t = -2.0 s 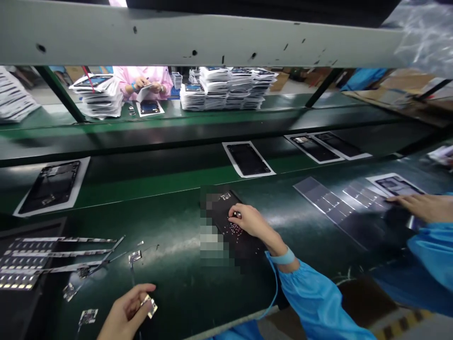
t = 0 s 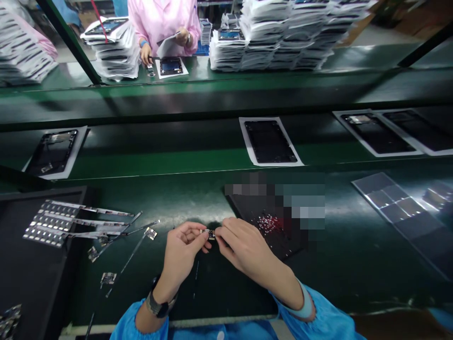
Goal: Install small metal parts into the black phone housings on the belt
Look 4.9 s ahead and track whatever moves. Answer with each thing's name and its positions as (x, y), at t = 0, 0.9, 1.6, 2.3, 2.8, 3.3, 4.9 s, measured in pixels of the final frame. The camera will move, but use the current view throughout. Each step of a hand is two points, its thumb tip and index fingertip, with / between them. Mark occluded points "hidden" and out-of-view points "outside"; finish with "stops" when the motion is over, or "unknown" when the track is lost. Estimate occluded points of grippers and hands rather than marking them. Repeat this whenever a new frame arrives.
small circuit board with flex cable: (211, 234) (211, 241) (211, 246) (212, 235) (213, 234) (212, 234) (207, 232)
left hand: (211, 231)/(207, 229) (213, 232)/(209, 231) (211, 236)/(213, 244) (209, 233)/(211, 230) (209, 232)/(211, 230) (210, 232)/(211, 230) (202, 230)/(202, 227)
right hand: (219, 232)/(218, 242) (220, 235)/(217, 240) (216, 236)/(216, 242) (220, 238)/(219, 243) (221, 238)/(220, 242) (218, 236)/(219, 241) (229, 226)/(223, 224)

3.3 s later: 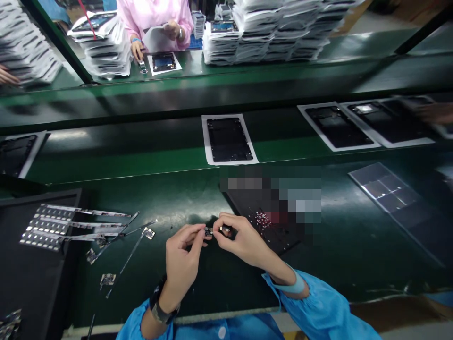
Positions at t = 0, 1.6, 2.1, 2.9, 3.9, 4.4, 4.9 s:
black housing on white sheet: (229, 140) (229, 140) (204, 142) (197, 155) (200, 215) stops
small circuit board with flex cable: (209, 231) (204, 230) hidden hidden (139, 218) (213, 232) (218, 234)
small metal parts: (226, 230) hidden hidden hidden (236, 233) (234, 237) (234, 236)
left hand: (206, 230)/(208, 228) (198, 228)/(199, 225) unknown
right hand: (215, 233)/(215, 238) (225, 223)/(220, 221) (224, 152)/(232, 154) (221, 164)/(226, 172) (229, 228)/(230, 231) (222, 233)/(221, 238) (221, 237)/(222, 242)

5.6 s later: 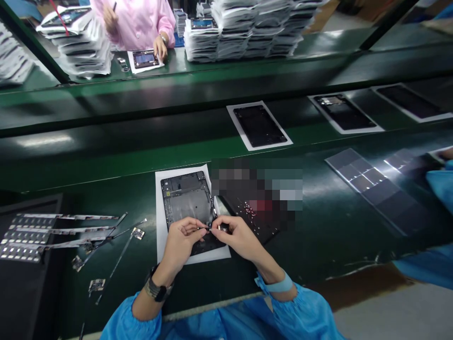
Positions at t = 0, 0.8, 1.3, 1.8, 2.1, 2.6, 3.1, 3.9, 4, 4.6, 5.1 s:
right hand: (212, 230)/(214, 234) (212, 230)/(213, 234) (212, 230)/(214, 234) (212, 232)/(213, 236) (213, 235)/(215, 239) (212, 234)/(213, 238) (214, 234)/(214, 238) (216, 226)/(210, 226) (218, 224)/(208, 220) (212, 234)/(212, 222) (211, 233)/(213, 225)

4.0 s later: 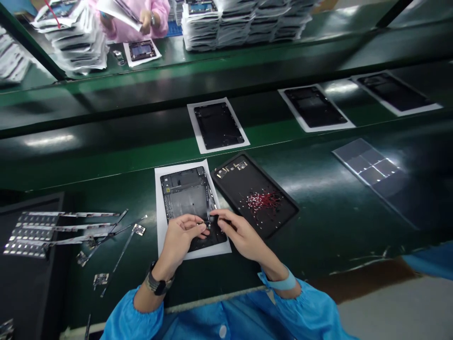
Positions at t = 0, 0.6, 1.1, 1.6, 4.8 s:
small circuit board with flex cable: (207, 226) (207, 226) (208, 225) (209, 223) (94, 154)
small circuit board with flex cable: (139, 230) (139, 230) (139, 230) (139, 230) (129, 210)
left hand: (209, 226)/(203, 223) (210, 227)/(205, 225) (211, 228)/(207, 226) (211, 229)/(207, 228) (136, 212)/(136, 206)
right hand: (218, 220)/(208, 216) (212, 230)/(212, 218) stops

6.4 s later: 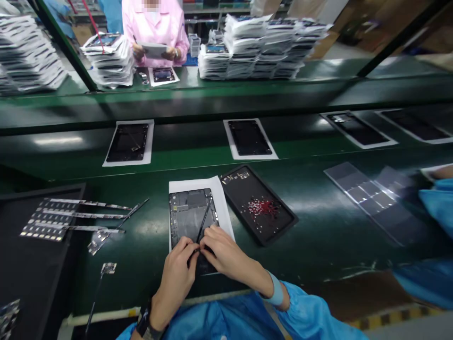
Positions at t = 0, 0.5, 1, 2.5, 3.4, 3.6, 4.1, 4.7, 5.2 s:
small circuit board with flex cable: (198, 246) (208, 248) (208, 252) (208, 255) (209, 254) (208, 252) (210, 254) (211, 254) (197, 255)
left hand: (196, 251)/(205, 251) (206, 250)/(213, 254) (203, 253)/(211, 253) (206, 259)/(206, 253) (206, 255)/(203, 251) (207, 255)/(202, 250) (209, 256)/(202, 251) (209, 259)/(204, 255) (189, 236)/(194, 229)
right hand: (203, 248)/(202, 253) (215, 244)/(209, 248) (211, 252)/(211, 259) (212, 259)/(212, 265) (212, 256)/(213, 263) (214, 252)/(211, 257) (217, 256)/(213, 255) (215, 257)/(213, 257) (240, 185)/(230, 187)

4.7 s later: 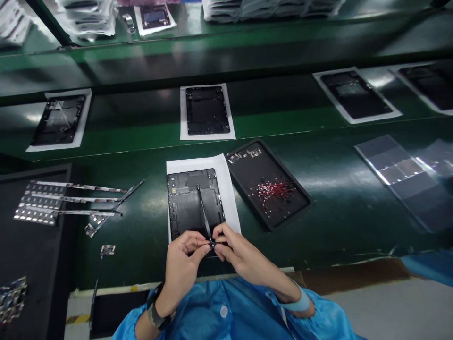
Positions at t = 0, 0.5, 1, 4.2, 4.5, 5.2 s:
black housing on white sheet: (196, 208) (196, 208) (198, 214) (118, 112) stops
black housing on white sheet: (207, 110) (207, 110) (191, 108) (188, 199) stops
small circuit board with flex cable: (212, 244) (119, 122) stops
small circuit board with flex cable: hidden hidden hidden (24, 300) (197, 219) (203, 221)
left hand: (211, 244)/(205, 239) (188, 221)/(194, 214) (180, 169)/(180, 169) (41, 291)/(34, 274) (197, 221)/(197, 217) (200, 221)/(203, 220)
right hand: (217, 242)/(215, 243) (250, 164)/(237, 167) (211, 121)/(218, 120) (207, 214)/(205, 219) (208, 223)/(207, 227) (208, 223)/(207, 227)

